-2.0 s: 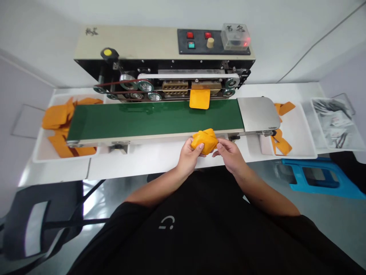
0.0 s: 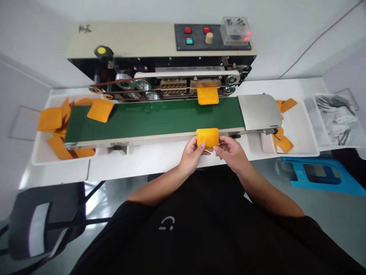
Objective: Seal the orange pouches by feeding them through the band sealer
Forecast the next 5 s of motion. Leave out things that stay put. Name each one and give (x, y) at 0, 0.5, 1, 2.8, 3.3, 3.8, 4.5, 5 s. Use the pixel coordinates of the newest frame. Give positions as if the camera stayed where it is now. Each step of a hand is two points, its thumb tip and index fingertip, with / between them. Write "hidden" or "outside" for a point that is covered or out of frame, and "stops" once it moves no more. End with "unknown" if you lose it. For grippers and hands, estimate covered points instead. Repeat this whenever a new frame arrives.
orange pouch: (208, 138) (242, 112) (235, 92) (147, 97) (147, 97) (147, 97) hidden hidden
bunch of orange pouches: hidden hidden hidden hidden (279, 122) (278, 127) (295, 114) (213, 187)
left hand: (205, 142)/(204, 140) (206, 146)/(204, 145) (200, 148)/(199, 148) (207, 150)/(205, 152) (206, 149)/(203, 151) (206, 150)/(203, 151) (234, 150)/(228, 144) (215, 172)/(219, 171)
right hand: (212, 147)/(212, 142) (242, 115)/(244, 120) (238, 93)/(241, 98) unknown

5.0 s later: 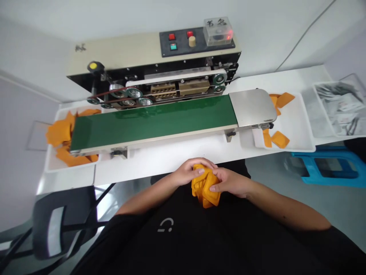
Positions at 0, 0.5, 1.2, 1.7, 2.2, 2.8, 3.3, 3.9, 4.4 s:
bunch of orange pouches: (205, 186) (204, 154) (210, 143) (201, 142) (196, 145) (193, 147) (193, 146) (200, 142) (196, 142)
orange pouch: hidden hidden hidden (219, 136) (239, 114) (233, 89) (105, 109) stops
left hand: (205, 171)/(212, 170) (208, 159)/(205, 141) (216, 158)/(206, 131) (210, 151)/(201, 130) (201, 153)/(195, 138) (198, 154)/(192, 140) (197, 153)/(192, 139) (206, 145)/(199, 135) (204, 146)/(198, 137)
right hand: (209, 192)/(201, 182) (207, 150)/(209, 148) (221, 135)/(223, 133) (218, 136)/(223, 133) (239, 111)/(246, 103) (235, 94)/(243, 88) (226, 112)/(233, 105) (207, 150)/(214, 142) (211, 145)/(217, 146)

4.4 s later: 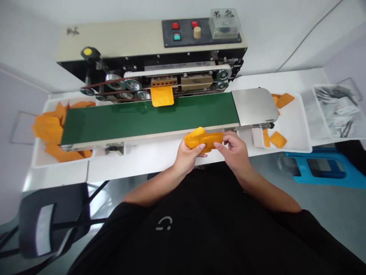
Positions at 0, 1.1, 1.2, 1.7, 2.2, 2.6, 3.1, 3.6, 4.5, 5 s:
bunch of orange pouches: (197, 140) (191, 142) (192, 142) (196, 139) (196, 140) (193, 143) (190, 144) (188, 144) (193, 141) (192, 142)
orange pouch: (213, 140) (215, 88) (215, 88) (215, 88) (215, 88) (215, 88) (215, 88) (215, 88) (215, 88) hidden
orange pouch: hidden hidden hidden hidden (206, 142) (233, 116) (242, 89) (222, 88) stops
left hand: (205, 144)/(199, 134) (194, 145)/(190, 137) (194, 144)/(190, 137) (204, 142)/(198, 134) (205, 147)/(199, 137) (198, 146)/(194, 138) (194, 147)/(190, 140) (192, 147)/(188, 140) (199, 143)/(194, 135) (190, 141)/(193, 138)
right hand: (213, 143)/(218, 144) (237, 89)/(241, 82) (234, 104)/(238, 95) (208, 147)/(208, 139) (207, 148)/(210, 149) (232, 120)/(236, 120) (243, 90)/(248, 90) (233, 89)/(238, 85) (204, 148)/(204, 143) (204, 147)/(206, 148)

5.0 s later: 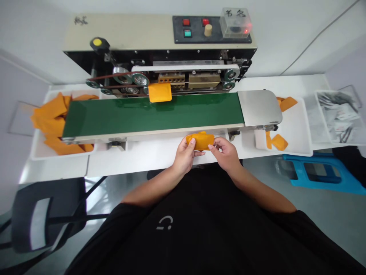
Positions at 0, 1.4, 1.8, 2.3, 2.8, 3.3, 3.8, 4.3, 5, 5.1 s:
bunch of orange pouches: (196, 141) (191, 143) (191, 142) (201, 141) (195, 143) (194, 141) (193, 143) (191, 143) (203, 144) (206, 145)
orange pouch: (205, 141) (237, 86) (217, 90) (217, 90) (217, 90) (217, 90) (217, 90) (217, 90) hidden hidden
orange pouch: hidden hidden hidden hidden (211, 141) (209, 138) (253, 92) (232, 88) (200, 90) (200, 90)
left hand: (195, 139)/(197, 137) (190, 142)/(188, 139) (188, 141)/(188, 138) (202, 141)/(196, 138) (201, 145)/(195, 142) (199, 140)/(193, 138) (193, 142)/(188, 139) (190, 142)/(187, 140) (202, 143)/(201, 141) (205, 144)/(204, 142)
right hand: (208, 146)/(210, 147) (239, 87)/(245, 82) (237, 111)/(240, 104) (206, 146)/(208, 141) (224, 131)/(228, 133) (207, 143)/(210, 143) (257, 93)/(262, 101) (239, 89)/(243, 94) (208, 149)/(209, 149) (210, 148)/(213, 152)

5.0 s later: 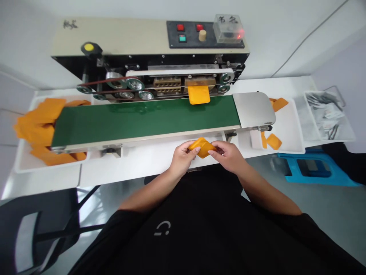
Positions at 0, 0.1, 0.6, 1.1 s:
bunch of orange pouches: (202, 147) (205, 148) (240, 124) (253, 99)
right hand: (207, 152)/(208, 152) (209, 151)/(212, 154) (245, 125)/(244, 132) (254, 102)/(258, 108)

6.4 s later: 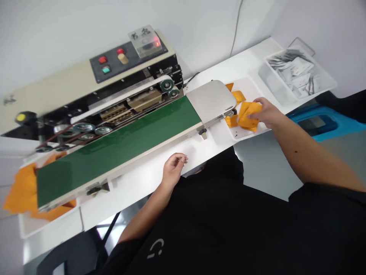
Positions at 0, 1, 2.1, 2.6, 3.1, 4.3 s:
small bunch of orange pouches: (249, 115) (173, 150) (160, 159) (160, 160) (170, 155) (194, 140)
orange pouch: hidden (168, 150) (172, 101) (125, 121) stops
left hand: (185, 157)/(186, 157) (168, 155)/(172, 148) (153, 163)/(160, 156) (153, 165)/(160, 157) (165, 158)/(168, 152) (183, 141)/(174, 135)
right hand: (250, 114)/(258, 101) (183, 146)/(186, 141) (191, 96)/(194, 89) (180, 112)/(184, 100) (232, 170)/(205, 162) (200, 147)/(201, 142)

